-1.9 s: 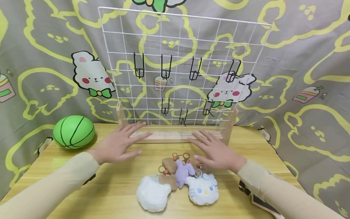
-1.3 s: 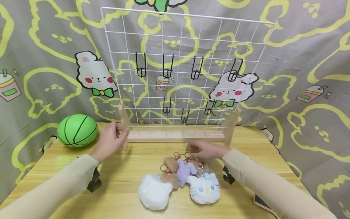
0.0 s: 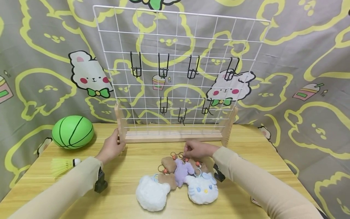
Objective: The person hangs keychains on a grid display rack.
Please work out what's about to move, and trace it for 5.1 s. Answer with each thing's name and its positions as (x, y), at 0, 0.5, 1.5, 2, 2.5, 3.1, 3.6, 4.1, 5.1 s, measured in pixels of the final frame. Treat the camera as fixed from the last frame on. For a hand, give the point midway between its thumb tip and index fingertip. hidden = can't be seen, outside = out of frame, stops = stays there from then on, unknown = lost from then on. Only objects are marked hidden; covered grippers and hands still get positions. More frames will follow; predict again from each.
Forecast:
brown plush keychain with orange bell: (191, 163) (191, 163) (191, 162) (190, 161) (187, 157) (172, 153) (150, 124) (134, 101) (133, 100)
right hand: (185, 156) (185, 156) (185, 153) (184, 147) (180, 138) (165, 129) (147, 94) (135, 70) (136, 84)

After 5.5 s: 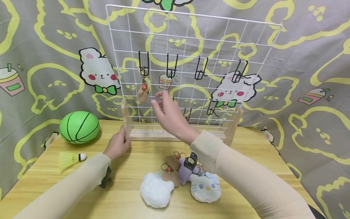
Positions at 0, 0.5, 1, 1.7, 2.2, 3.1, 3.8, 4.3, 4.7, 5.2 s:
white Hello Kitty plush keychain: (156, 190) (156, 190) (155, 195) (155, 197) (155, 197) (155, 196) (154, 196) (154, 189) (159, 164) (166, 144)
right hand: (153, 99) (152, 162) (154, 181) (156, 183) (156, 181) (159, 181) (160, 176) (159, 163) (162, 148) (170, 121)

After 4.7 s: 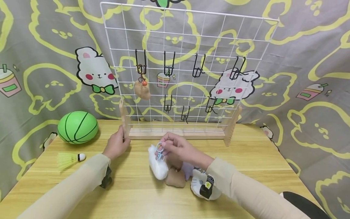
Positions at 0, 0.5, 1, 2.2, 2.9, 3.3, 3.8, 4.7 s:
white Hello Kitty plush keychain: (158, 163) (164, 143) (165, 118) (163, 99) (165, 99) (168, 97) stops
right hand: (161, 146) (168, 119) (171, 91) (172, 69) (172, 72) (174, 73) (185, 103) (200, 167)

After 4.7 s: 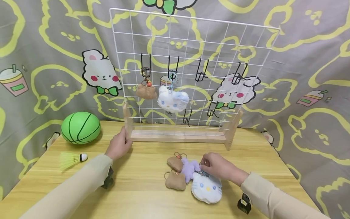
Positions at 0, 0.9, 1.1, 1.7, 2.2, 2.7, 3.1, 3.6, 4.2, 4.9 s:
right hand: (202, 169) (203, 167) (203, 169) (207, 170) (208, 173) (209, 170) (206, 170) (205, 170) (207, 170) (213, 163)

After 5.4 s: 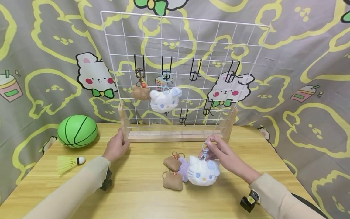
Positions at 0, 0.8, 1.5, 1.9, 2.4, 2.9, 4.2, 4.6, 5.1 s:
white Hello Kitty plush keychain: (203, 172) (196, 113) (190, 102) (192, 102) stops
right hand: (208, 145) (209, 85) (201, 74) (202, 78) (207, 83) (220, 96) (200, 165) (200, 166) (201, 163)

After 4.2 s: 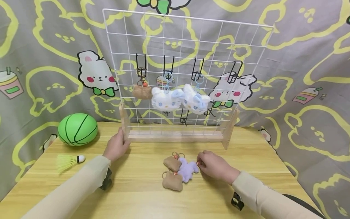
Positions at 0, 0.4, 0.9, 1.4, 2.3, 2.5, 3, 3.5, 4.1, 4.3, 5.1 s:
brown plush keychain with orange bell: hidden hidden (205, 168) (209, 173) (218, 158) (223, 148) (234, 119) (239, 102) (238, 105) (233, 102) (233, 102)
right hand: (200, 166) (200, 166) (202, 163) (204, 158) (215, 136) (220, 126) (241, 95) (251, 78) (251, 85) (255, 86) (226, 120)

